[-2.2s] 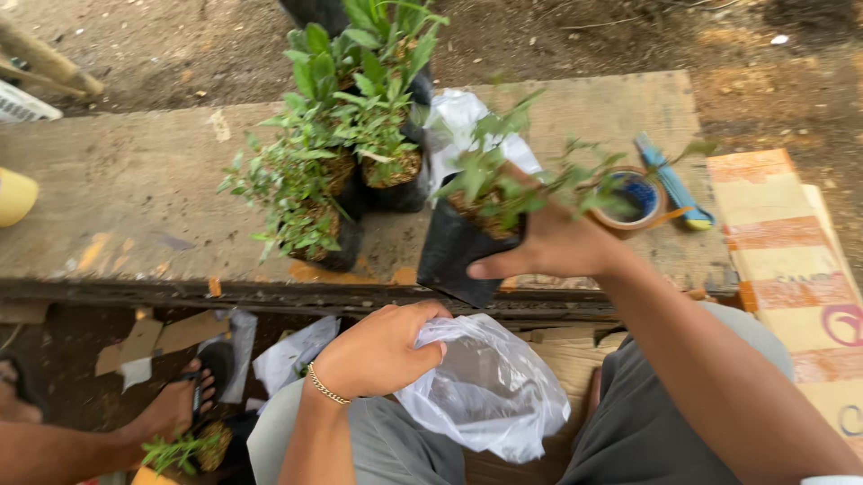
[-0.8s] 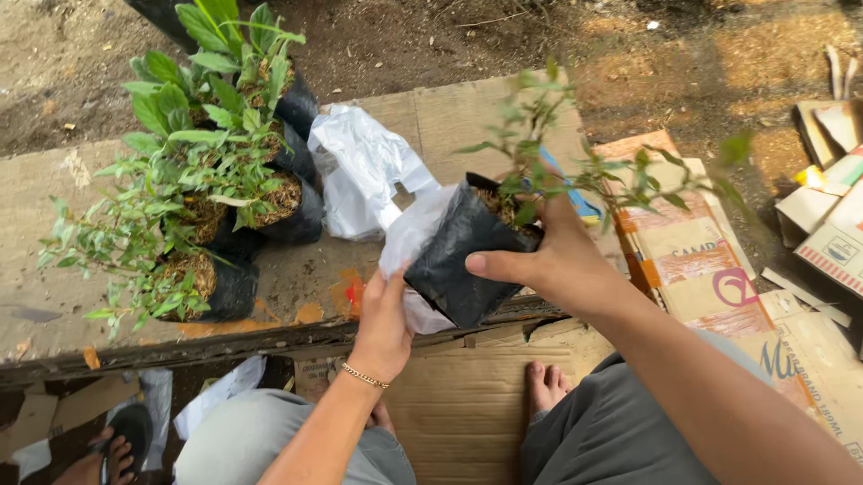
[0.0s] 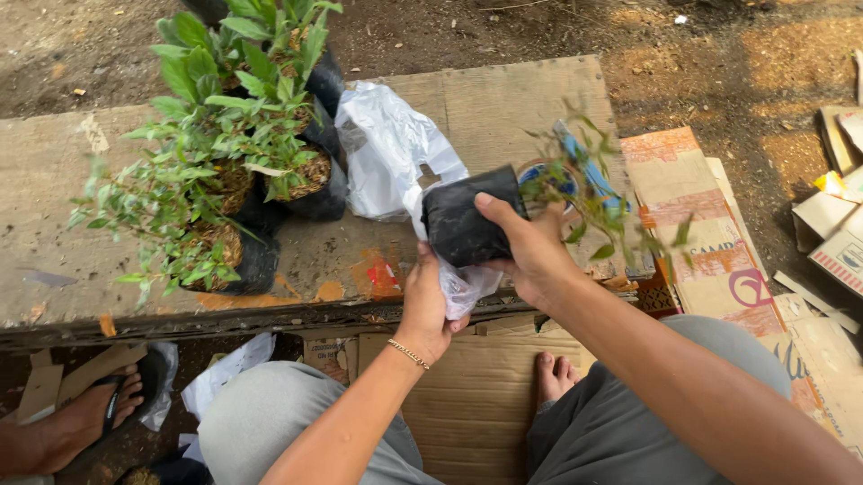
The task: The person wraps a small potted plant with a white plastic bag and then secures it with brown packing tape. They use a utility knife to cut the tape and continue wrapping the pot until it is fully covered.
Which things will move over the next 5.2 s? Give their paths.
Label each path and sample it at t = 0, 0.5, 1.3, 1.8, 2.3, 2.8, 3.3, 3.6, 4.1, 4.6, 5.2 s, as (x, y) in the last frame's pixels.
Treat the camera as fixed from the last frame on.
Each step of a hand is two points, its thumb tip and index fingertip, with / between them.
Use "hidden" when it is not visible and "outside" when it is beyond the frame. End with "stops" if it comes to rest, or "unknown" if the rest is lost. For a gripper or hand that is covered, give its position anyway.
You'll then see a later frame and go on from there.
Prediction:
small leafy plant in black polybag pot: (483, 216) (483, 220) (484, 211) (463, 215) (459, 218) (462, 223) (477, 223) (470, 219) (460, 222) (457, 211) (465, 217)
translucent white plastic bag: (458, 280) (451, 273) (433, 233) (425, 244) (437, 246) (431, 251) (454, 247) (509, 224) (506, 218) (495, 218) (451, 243)
left hand: (420, 243)/(460, 259) (415, 245)/(420, 230) (424, 241)/(387, 187) (416, 229)/(385, 203) (407, 225)/(404, 220) (423, 252)/(427, 240) (429, 216)/(442, 214) (418, 220)/(426, 218) (414, 218)/(422, 219) (410, 198)/(424, 200) (414, 207)/(421, 221)
right hand: (484, 196)/(499, 195) (482, 213)/(520, 209) (451, 241)/(509, 151) (457, 261)/(488, 164) (529, 218)/(541, 223) (508, 211)/(505, 201) (519, 228)/(503, 227) (531, 202)/(515, 204) (526, 195)/(510, 201) (508, 164)/(490, 173) (511, 161)/(495, 180)

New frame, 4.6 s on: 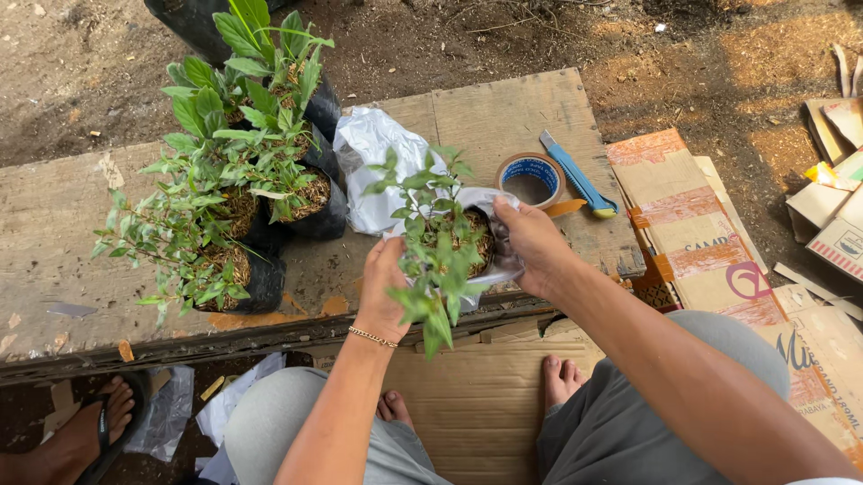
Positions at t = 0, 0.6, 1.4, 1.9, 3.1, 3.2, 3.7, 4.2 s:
translucent white plastic bag: (488, 249) (446, 277) (477, 260) (500, 250) (503, 252) (502, 253) (491, 244) (501, 243)
left hand: (403, 235)/(417, 235) (408, 243)/(415, 257) (402, 249)/(414, 245) (411, 243)/(418, 237) (395, 267)/(390, 221) (395, 258)/(387, 224) (380, 249)/(364, 213) (362, 255)/(370, 216)
right hand: (498, 196)/(481, 205) (501, 193)/(486, 212) (507, 189)/(494, 206) (510, 202)/(499, 206) (522, 222)/(514, 205) (518, 226)/(511, 207) (525, 226)/(513, 206) (529, 223)/(521, 191)

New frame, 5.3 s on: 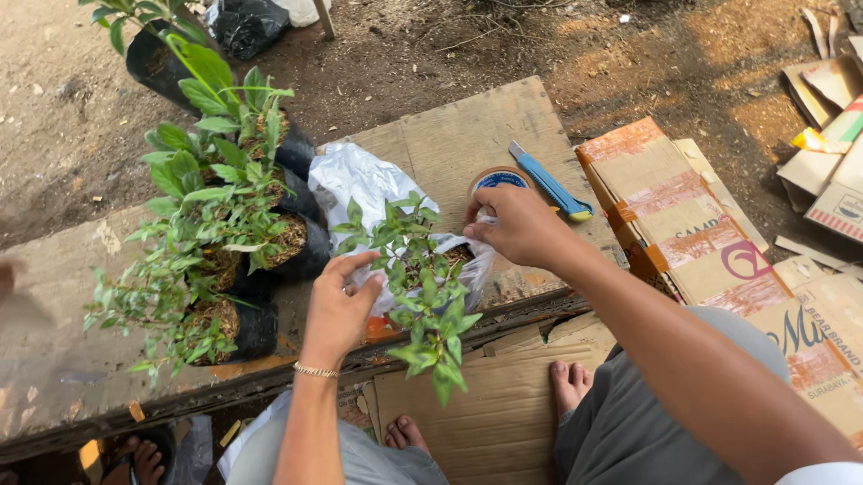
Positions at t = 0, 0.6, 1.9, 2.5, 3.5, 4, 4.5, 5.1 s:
small leafy plant in black polybag pot: (426, 267) (428, 278) (436, 266) (441, 260) (446, 259) (473, 246) (465, 251) (462, 240)
translucent white plastic bag: (458, 273) (460, 281) (462, 266) (437, 282) (477, 267) (455, 279) (455, 285) (449, 275)
left hand: (378, 283)/(375, 263) (408, 318)/(384, 271) (420, 296)/(395, 265) (420, 291)/(408, 269) (432, 277)/(415, 250) (424, 295)/(431, 286) (474, 286)/(489, 273) (452, 279)/(470, 278)
right hand: (469, 231)/(474, 220) (495, 268)/(484, 256) (490, 263)/(483, 254) (491, 234)/(502, 223) (501, 237)/(511, 247) (488, 197)/(488, 215) (482, 200)/(488, 220) (467, 191)/(467, 212)

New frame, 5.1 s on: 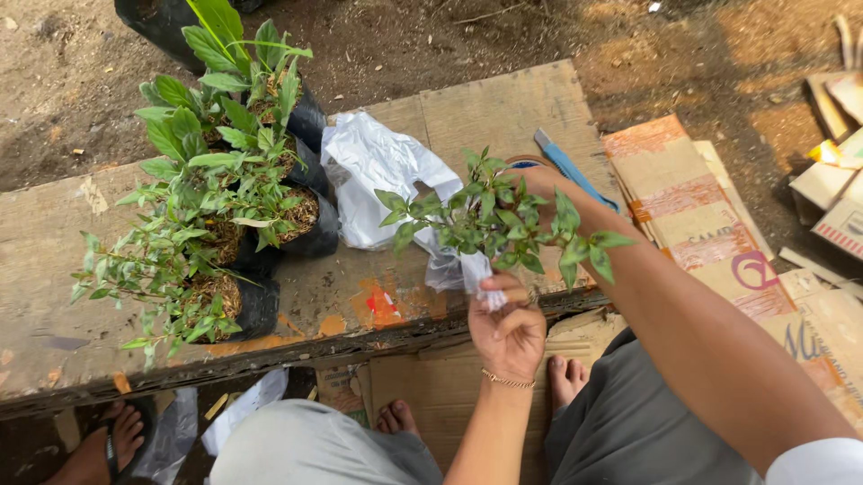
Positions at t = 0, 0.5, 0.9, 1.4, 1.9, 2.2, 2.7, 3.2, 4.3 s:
small leafy plant in black polybag pot: (479, 232) (471, 233) (471, 232) (471, 238) (443, 226) (436, 220) (437, 218) (427, 216) (446, 204)
translucent white plastic bag: (462, 267) (456, 268) (449, 267) (451, 264) (426, 253) (438, 243) (427, 242) (417, 241) hidden
left hand: (468, 273)/(487, 273) (469, 257)/(485, 262) (457, 259)/(463, 282) (459, 272)/(458, 284) (413, 246)/(397, 243) (412, 241)/(405, 226) (418, 236)/(413, 223) (405, 224)/(398, 217) (480, 230)/(466, 216)
right hand: (486, 180)/(483, 202) (476, 178)/(475, 199) (480, 174)/(485, 192) (470, 180)/(479, 203) (477, 171)/(475, 183) (484, 185)/(487, 196) (482, 173)/(480, 186) (475, 169)/(475, 180) (457, 233)/(464, 226)

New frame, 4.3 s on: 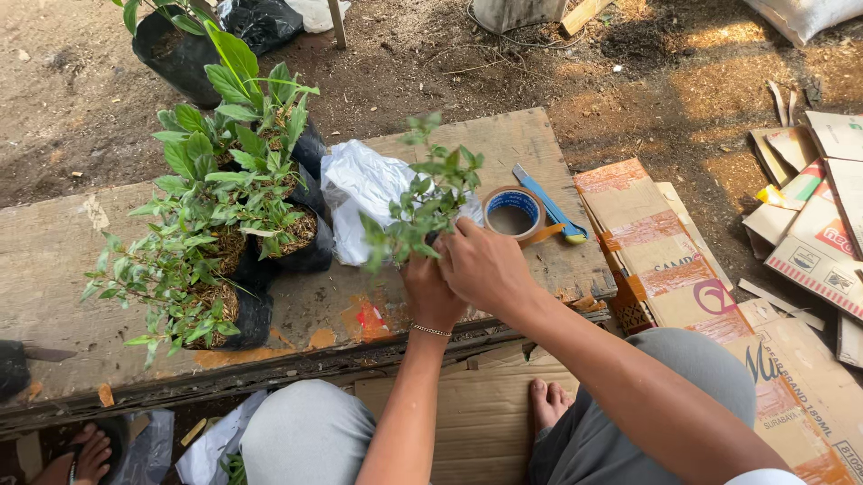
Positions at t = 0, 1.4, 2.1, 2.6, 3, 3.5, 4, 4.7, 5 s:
small leafy plant in black polybag pot: (434, 226) (424, 256) (423, 265) (430, 269) (428, 273) (430, 270) (426, 267) stops
left hand: (464, 252)/(452, 238) (403, 236)/(411, 234) (405, 247)/(415, 255) (412, 259)/(419, 254) (421, 260)/(414, 241) (420, 259)/(413, 248) (412, 258)/(413, 244) (406, 256)/(406, 238) (403, 258)/(400, 248)
right hand: (444, 253)/(450, 247) (411, 264)/(440, 237) (399, 240)/(369, 224) (406, 227)/(392, 224) (453, 229)/(447, 237) (460, 206)/(459, 222) (448, 230)/(432, 211) (448, 240)/(438, 213) (430, 267)/(431, 253)

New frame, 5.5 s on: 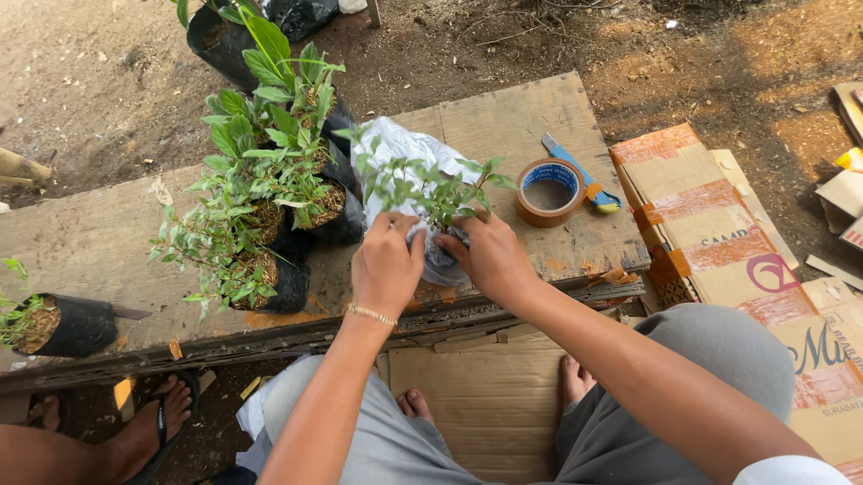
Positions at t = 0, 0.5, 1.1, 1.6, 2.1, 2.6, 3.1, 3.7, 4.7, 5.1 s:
translucent white plastic bag: (444, 263) (437, 262) (432, 259) (436, 261) (440, 262) (445, 262) (432, 260) (422, 247) (445, 254) (446, 252)
left hand: (422, 233)/(419, 221) (414, 232)/(408, 233) (384, 233)/(367, 227) (402, 245)/(410, 227) (438, 233)/(416, 225) (432, 229)/(420, 245) (422, 229)/(416, 251) (444, 274)/(438, 257) (442, 250)/(439, 239) (445, 256)/(452, 253)
right hand: (439, 239)/(451, 222) (434, 234)/(444, 226) (429, 231)/(439, 218) (431, 234)/(437, 218) (439, 231)/(436, 214) (448, 239)/(449, 245) (433, 248)/(432, 254) (424, 236)/(432, 243) (449, 241)/(450, 240) (451, 243)/(444, 237)

